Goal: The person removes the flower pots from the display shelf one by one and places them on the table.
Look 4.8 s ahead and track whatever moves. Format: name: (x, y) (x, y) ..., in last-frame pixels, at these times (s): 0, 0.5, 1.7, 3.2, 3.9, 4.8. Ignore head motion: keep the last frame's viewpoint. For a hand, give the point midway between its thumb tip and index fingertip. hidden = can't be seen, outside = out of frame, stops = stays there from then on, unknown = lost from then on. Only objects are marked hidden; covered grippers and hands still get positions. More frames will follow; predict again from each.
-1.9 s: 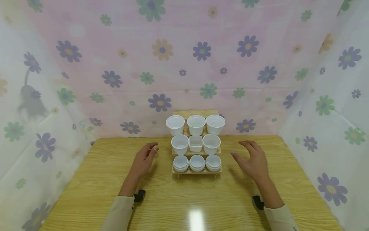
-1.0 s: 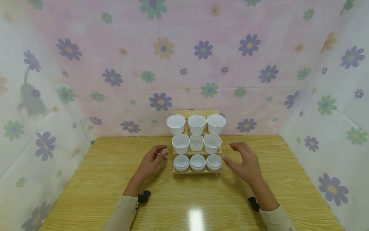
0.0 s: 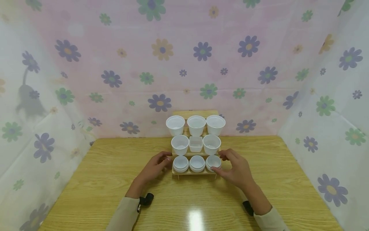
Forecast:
small round white pot: (213, 164) (213, 163) (214, 164) (213, 165) (208, 168) (198, 175)
right hand: (212, 162) (210, 164) (210, 165) (209, 167) (205, 170) (195, 177)

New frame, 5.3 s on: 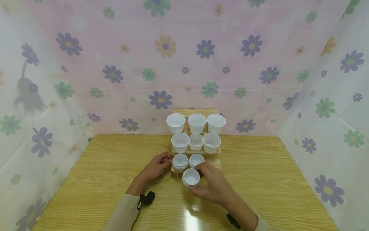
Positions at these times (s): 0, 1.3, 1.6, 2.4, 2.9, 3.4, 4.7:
small round white pot: (191, 178) (182, 184) stops
right hand: (188, 180) (177, 185) (176, 185) (176, 185) (177, 183) (178, 183) (191, 167)

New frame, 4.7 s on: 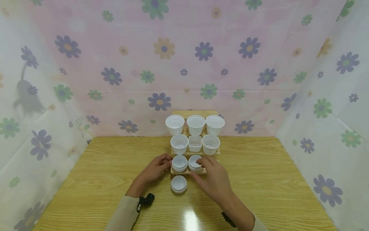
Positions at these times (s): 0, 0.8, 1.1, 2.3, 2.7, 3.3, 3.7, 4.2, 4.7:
small round white pot: (195, 163) (195, 163) (195, 163) (196, 163) (196, 164) (196, 165) (197, 167) (198, 172) (197, 176)
right hand: (190, 169) (192, 164) (192, 164) (191, 164) (192, 165) (191, 165) (192, 167) (192, 172) (192, 176)

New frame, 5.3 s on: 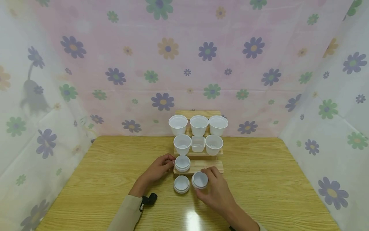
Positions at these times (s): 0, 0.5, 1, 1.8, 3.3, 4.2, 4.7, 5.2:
right hand: (194, 181) (194, 184) (194, 185) (194, 185) (204, 166) (215, 152) (214, 147) (213, 145)

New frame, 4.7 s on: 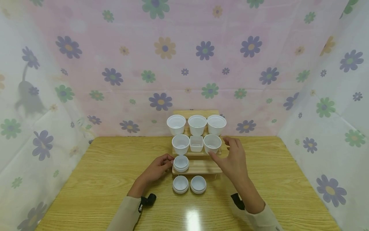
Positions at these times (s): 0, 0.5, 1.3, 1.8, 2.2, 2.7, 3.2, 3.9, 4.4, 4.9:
right hand: (212, 146) (211, 144) (211, 145) (198, 152) (191, 157) (183, 161) (178, 161) (175, 163) stops

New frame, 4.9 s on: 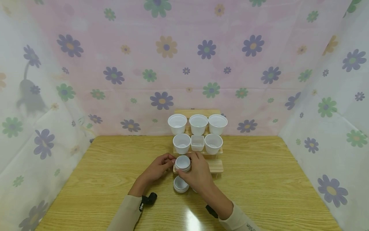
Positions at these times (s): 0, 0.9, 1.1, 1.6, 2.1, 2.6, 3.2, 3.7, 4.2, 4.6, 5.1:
small round white pot: (183, 164) (188, 166) (190, 166) (195, 168) (202, 170) (207, 171) (212, 173) (215, 175) (217, 178) (219, 182) (216, 182)
right hand: (177, 164) (182, 166) (184, 167) (190, 169) (198, 171) (203, 172) (207, 175) (210, 176) (213, 179) (214, 183) (213, 184)

